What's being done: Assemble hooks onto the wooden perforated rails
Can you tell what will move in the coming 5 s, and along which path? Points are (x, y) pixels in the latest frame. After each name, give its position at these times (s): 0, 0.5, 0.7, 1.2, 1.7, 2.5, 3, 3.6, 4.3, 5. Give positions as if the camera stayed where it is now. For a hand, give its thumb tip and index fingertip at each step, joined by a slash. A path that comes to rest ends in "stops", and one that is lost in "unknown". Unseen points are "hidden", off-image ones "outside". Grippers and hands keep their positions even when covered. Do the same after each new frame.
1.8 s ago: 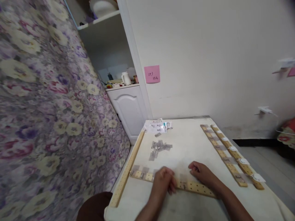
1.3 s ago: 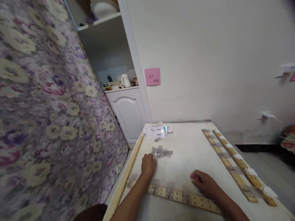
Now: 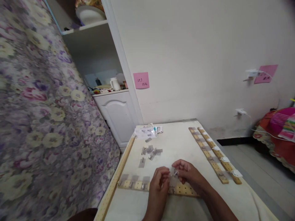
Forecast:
clear adhesive hook: (173, 173) (175, 173) (175, 175) (182, 185) (188, 188) stops
left hand: (168, 178)/(170, 175) (172, 180)/(173, 187) (174, 182)/(173, 189) (185, 192)/(183, 200) (190, 195)/(191, 199) stops
right hand: (176, 172)/(174, 168) (176, 173)/(174, 167) (175, 175)/(173, 168) (182, 182)/(180, 179) (189, 185)/(186, 182) (190, 185)/(186, 181) (190, 185)/(186, 181) (190, 185)/(186, 181) (190, 186)/(186, 181) (190, 182)/(188, 179)

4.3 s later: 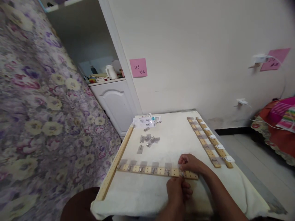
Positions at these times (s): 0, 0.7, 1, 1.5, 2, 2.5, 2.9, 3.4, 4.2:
clear adhesive hook: hidden hidden hidden hidden (146, 143) (148, 144) (151, 148) (187, 160) (197, 166)
left hand: (184, 177)/(184, 180) (183, 176)/(184, 181) (183, 184)/(184, 185) (182, 184)/(183, 185) (144, 146)/(145, 147) (145, 145)/(147, 146) (147, 147)/(149, 149) (182, 158)/(185, 162) (192, 179)/(190, 181)
right hand: (183, 170)/(180, 165) (183, 166)/(181, 164) (188, 163)/(186, 162) (187, 169)/(186, 166) (187, 168)/(186, 166) (187, 170)/(186, 167) (187, 165)/(187, 164) (190, 156)/(186, 160) (195, 158)/(198, 164)

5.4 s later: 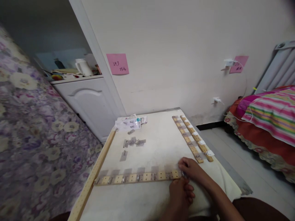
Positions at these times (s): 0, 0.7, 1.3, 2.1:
right hand: (181, 166)/(181, 168) (182, 170)/(181, 168) (180, 171)/(181, 167) (189, 153)/(187, 152)

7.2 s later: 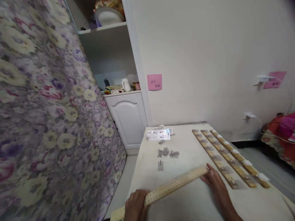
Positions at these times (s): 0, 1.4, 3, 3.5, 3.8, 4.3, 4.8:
plain perforated wooden rail: (167, 189) (186, 199) hidden (191, 205) stops
clear adhesive hook: (162, 142) (162, 142) (158, 139) (147, 172) (137, 186) (153, 183) (151, 199)
left hand: (149, 203)/(151, 197) (164, 208)/(169, 197) unknown
right hand: (212, 172)/(207, 165) (238, 210)/(236, 196) (161, 139)/(160, 141) (150, 172)/(150, 174) (144, 186)/(141, 188) (159, 183)/(156, 179) (158, 191)/(156, 190)

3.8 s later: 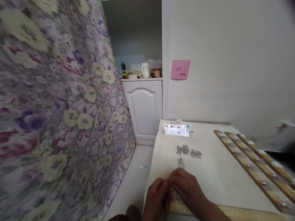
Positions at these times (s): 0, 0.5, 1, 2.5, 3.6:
clear adhesive hook: (169, 184) (188, 183) (183, 200) (162, 204) (161, 205)
left hand: (167, 179)/(168, 189) (172, 183)/(172, 190) (177, 197)/(177, 207) (159, 210)/outside (158, 210)/outside
right hand: (172, 183)/(167, 184) (190, 183)/(184, 177) (187, 191)/(183, 189) (163, 194)/(161, 194) (163, 202)/(161, 192)

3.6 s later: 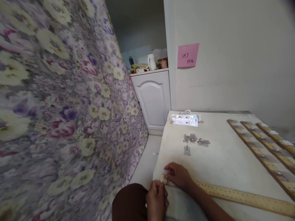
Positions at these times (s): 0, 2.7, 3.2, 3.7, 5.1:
clear adhesive hook: (166, 179) (163, 174) stops
clear adhesive hook: (187, 150) (186, 148) (190, 147) (194, 177) (194, 196)
right hand: (168, 177)/(166, 170) (190, 146)/(187, 144) (192, 145)/(192, 148) (198, 174)/(197, 176) (195, 186)/(193, 184)

